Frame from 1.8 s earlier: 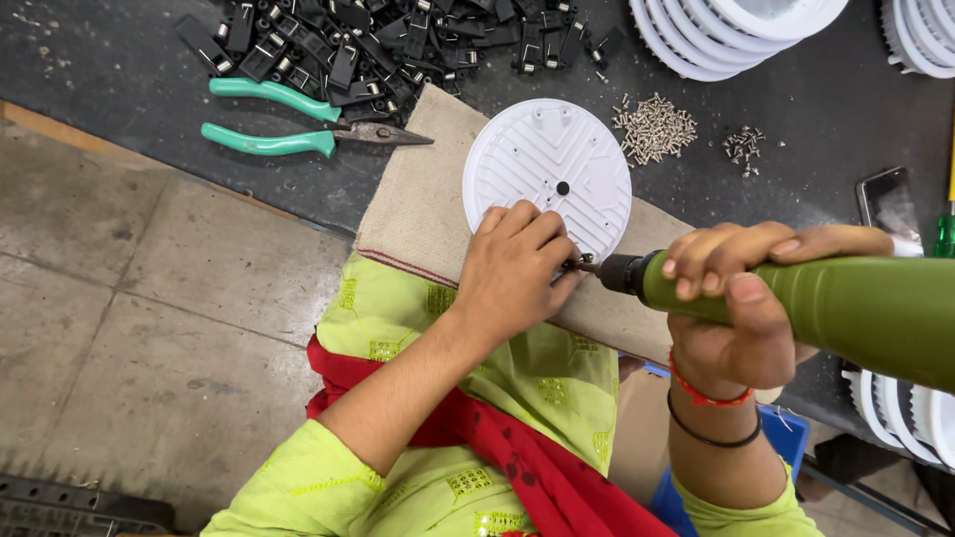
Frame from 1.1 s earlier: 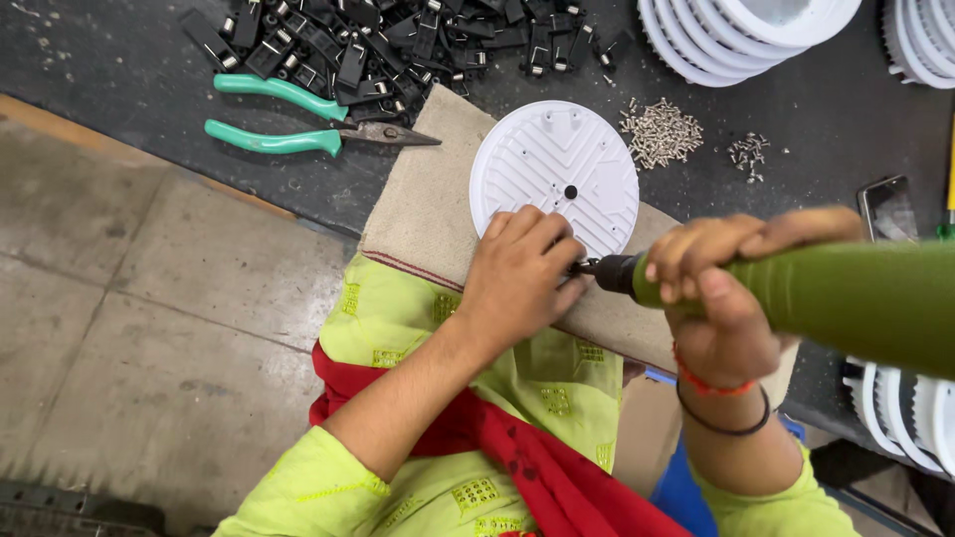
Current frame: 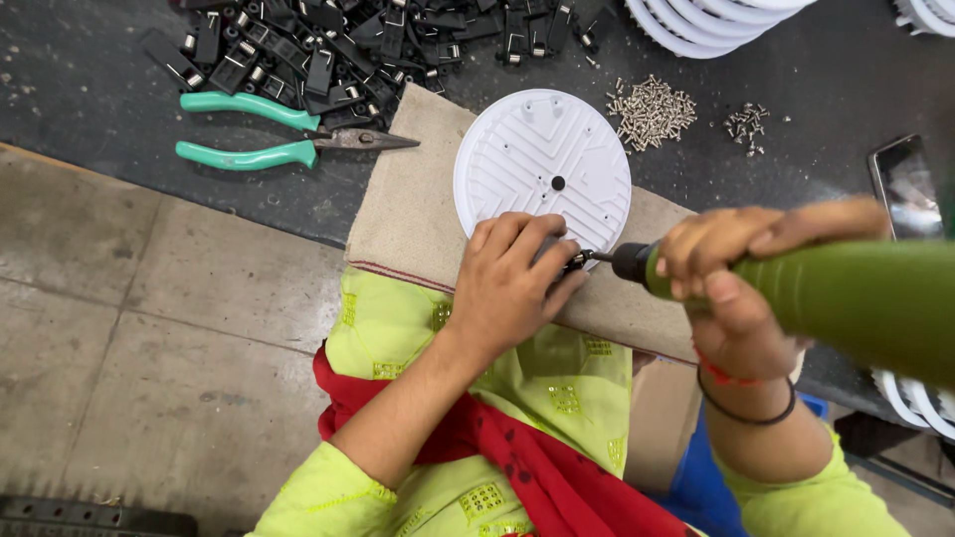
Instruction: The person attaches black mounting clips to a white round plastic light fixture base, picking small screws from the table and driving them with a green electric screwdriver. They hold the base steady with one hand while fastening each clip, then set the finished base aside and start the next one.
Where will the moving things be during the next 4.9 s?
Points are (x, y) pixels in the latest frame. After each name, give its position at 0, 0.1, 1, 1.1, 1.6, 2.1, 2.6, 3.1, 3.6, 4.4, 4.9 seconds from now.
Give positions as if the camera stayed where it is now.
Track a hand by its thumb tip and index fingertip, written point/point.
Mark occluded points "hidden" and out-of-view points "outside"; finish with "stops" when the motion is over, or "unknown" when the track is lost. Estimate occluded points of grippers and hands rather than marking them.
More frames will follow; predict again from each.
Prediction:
green electric screwdriver: (813, 291) (820, 262) outside outside outside outside outside outside (943, 254) (942, 301) (890, 301)
white round plastic fixture base: (543, 176) (543, 176) (624, 263) (630, 254) (635, 237) (622, 247) (615, 257) (642, 242) (541, 245) (551, 193) (551, 193)
black mounting clip: (576, 261) (574, 262) (621, 286) (626, 275) (621, 259) (626, 269) (614, 272) (651, 283) (550, 304) (576, 268) (576, 268)
left hand: (578, 277)/(571, 248) (579, 282)/(572, 245) (606, 322)/(645, 229) (609, 311)/(649, 214) (636, 302)/(642, 206) (667, 296)/(629, 253) (665, 256)/(610, 273) (671, 319)/(660, 260) (578, 330)/(577, 325) (595, 287)/(572, 214) (585, 287)/(569, 213)
right hand: (728, 265)/(791, 234) (738, 249)/(793, 216) outside outside outside outside outside outside outside/(916, 171) outside/(873, 259) outside/(836, 262)

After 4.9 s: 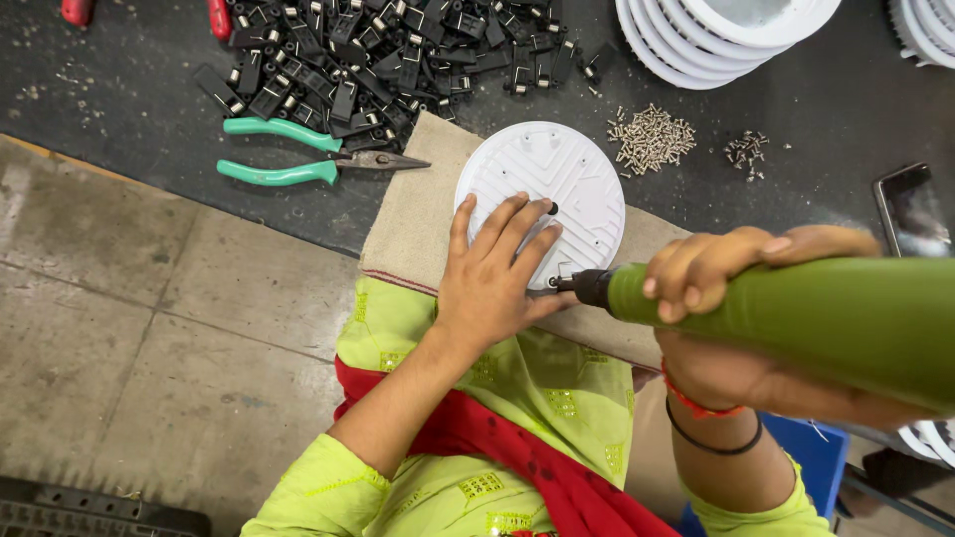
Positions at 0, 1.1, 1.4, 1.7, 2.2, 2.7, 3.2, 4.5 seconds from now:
green electric screwdriver: (783, 310) (819, 337) (808, 345) (839, 356) outside outside stops
black mounting clip: (558, 283) (564, 282) (562, 282) (559, 286) (556, 284) (558, 280) (566, 278) (560, 303)
left hand: (567, 300)/(552, 230) (575, 299)/(568, 277) (571, 298)/(568, 278) (563, 303)/(565, 279) (578, 300)/(565, 276) (567, 290)/(576, 276) (562, 290)/(570, 266) (548, 313)/(547, 300)
right hand: outside/(773, 279) outside/(788, 284) (933, 425)/(755, 284) (924, 401)/(741, 280) (780, 320)/(734, 274) (588, 310)/(586, 281) (589, 293)/(590, 276) (574, 291)/(568, 293)

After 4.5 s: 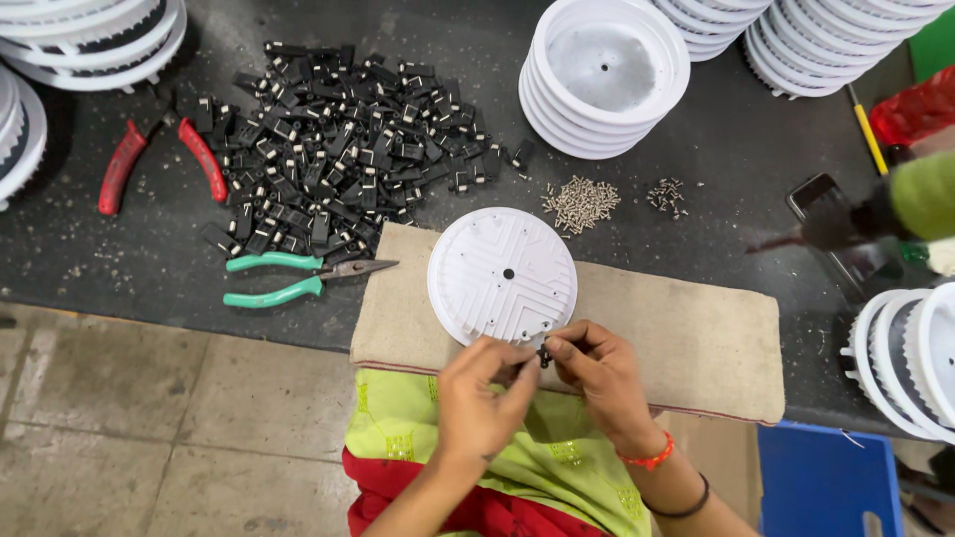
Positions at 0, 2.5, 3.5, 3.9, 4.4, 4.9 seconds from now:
black mounting clip: (545, 354) hidden (597, 253) (608, 264) (607, 301) (595, 326)
right hand: (554, 340)/(550, 343) (623, 267)/(614, 263) (596, 249)/(593, 239) (620, 272)/(613, 258) (620, 306)/(618, 301) (613, 327)/(606, 319)

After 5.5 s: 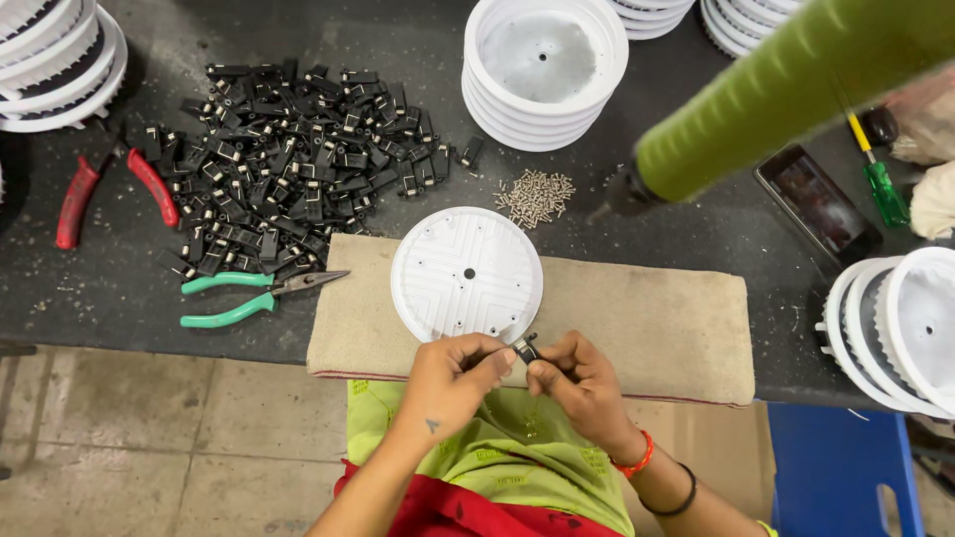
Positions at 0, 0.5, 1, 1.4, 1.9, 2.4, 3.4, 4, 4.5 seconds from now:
black mounting clip: (527, 349) (531, 352) (528, 375) (526, 382) (530, 371) (521, 341) (519, 337) (523, 329) (523, 327)
left hand: (508, 356)/(510, 365) (528, 368)/(532, 334) (525, 368)/(524, 361) (521, 357)/(525, 371) (523, 374)/(516, 372) (512, 330)/(493, 320) (516, 335)/(506, 335) stops
right hand: (538, 362)/(543, 357) (546, 364)/(548, 359) (541, 383)/(544, 377) (541, 390)/(545, 383) (532, 381)/(533, 372) (511, 355)/(529, 349) (637, 193)/(637, 187) (535, 322)/(531, 312) (537, 329)/(534, 315)

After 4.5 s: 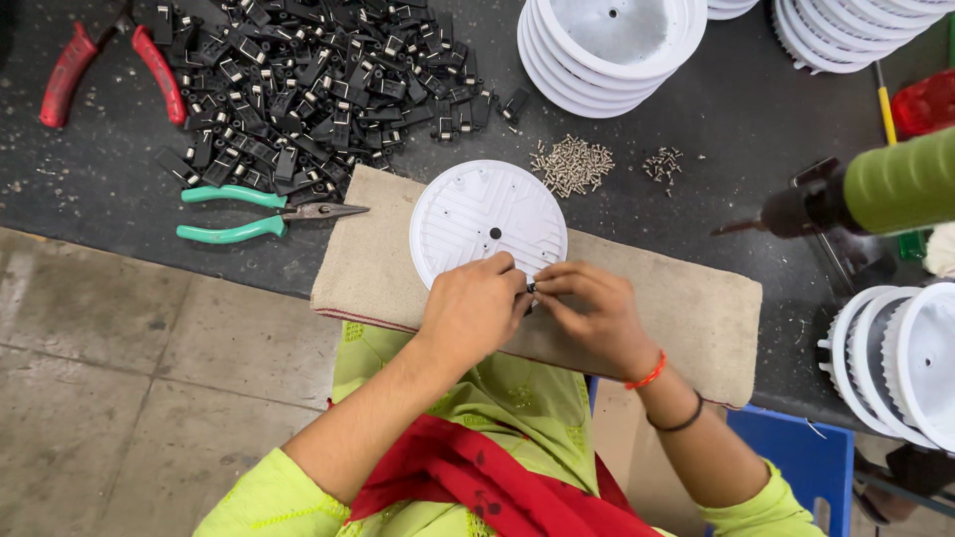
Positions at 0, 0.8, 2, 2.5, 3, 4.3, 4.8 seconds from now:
green electric screwdriver: (888, 186) (888, 186) (735, 275) (758, 213) (830, 254) (759, 266) (751, 270)
black mounting clip: (530, 295) (529, 299) (531, 265) (532, 289) (535, 296) (541, 284) (540, 277)
left hand: (526, 300)/(511, 295) (530, 294)/(516, 296) (537, 284)/(532, 286) (536, 293)/(522, 295) (534, 296)/(517, 296) (545, 292)/(532, 290) (546, 290)/(535, 288)
right hand: (544, 299)/(544, 285) (818, 176)/(843, 138) (630, 249)/(679, 228) (628, 234)/(668, 202) outside/(864, 223) (905, 368)/(734, 249) (914, 375)/(747, 249)

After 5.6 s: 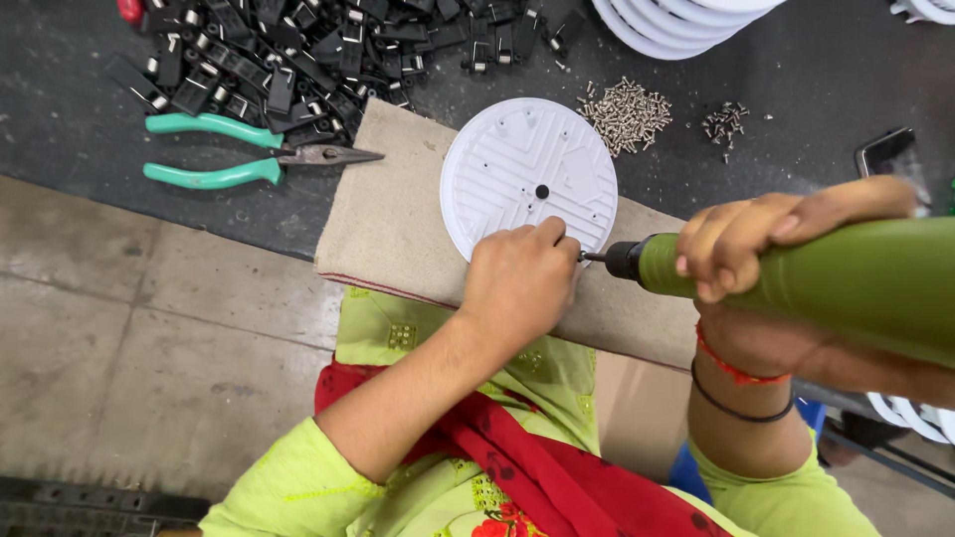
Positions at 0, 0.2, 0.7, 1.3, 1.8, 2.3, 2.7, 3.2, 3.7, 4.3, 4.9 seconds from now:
green electric screwdriver: (813, 272) (838, 280) outside outside outside outside outside outside outside outside (864, 278)
black mounting clip: (579, 257) (583, 276) (579, 302) stops
left hand: (571, 266)/(560, 266) (576, 279)/(559, 275) (557, 299)/(554, 265) (552, 297)/(537, 227) (541, 291)/(527, 225) (529, 291)/(516, 226) (528, 293)/(517, 229) (554, 294)/(543, 228) (560, 292)/(551, 224) (564, 293)/(552, 225) (579, 293)/(535, 188)
right hand: outside/(808, 237) outside/(802, 252) (950, 336)/(857, 227) (708, 137)/(707, 122) (675, 127)/(692, 100) (664, 117)/(689, 60) (675, 116)/(677, 112) (581, 289)/(575, 277) (576, 283)/(571, 272) (813, 284)/(875, 277) (811, 265)/(844, 240)

